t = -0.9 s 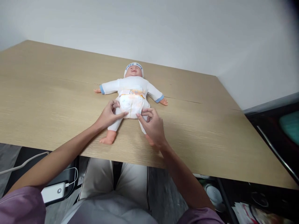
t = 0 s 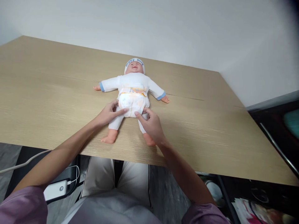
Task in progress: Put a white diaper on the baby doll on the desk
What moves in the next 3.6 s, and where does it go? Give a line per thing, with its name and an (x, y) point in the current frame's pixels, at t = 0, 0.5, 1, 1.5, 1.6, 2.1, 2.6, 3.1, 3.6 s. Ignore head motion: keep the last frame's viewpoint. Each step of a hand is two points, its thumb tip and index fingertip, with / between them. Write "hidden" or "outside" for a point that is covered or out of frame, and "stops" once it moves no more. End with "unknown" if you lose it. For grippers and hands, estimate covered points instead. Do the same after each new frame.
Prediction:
baby doll in white outfit: (134, 88) (134, 88) (134, 88) (133, 90) (134, 90) (142, 192) (120, 208) (124, 207) (116, 218)
white diaper: (132, 103) (132, 104) (132, 103) (133, 103) (133, 103) (165, 217) (136, 210) (138, 215) outside
left hand: (129, 110)/(128, 105) (129, 109)/(129, 109) (127, 107)/(125, 105) (116, 89)/(111, 80) (118, 88)/(113, 81) (99, 200)/(99, 180) outside/(88, 208) outside/(134, 213) outside
right hand: (136, 112)/(139, 116) (135, 111)/(136, 114) (138, 112)/(141, 114) (151, 92)/(157, 86) (149, 89)/(153, 87) (168, 154)/(160, 142) (138, 178)/(135, 171) (144, 187)/(143, 192) (132, 210)/(127, 201)

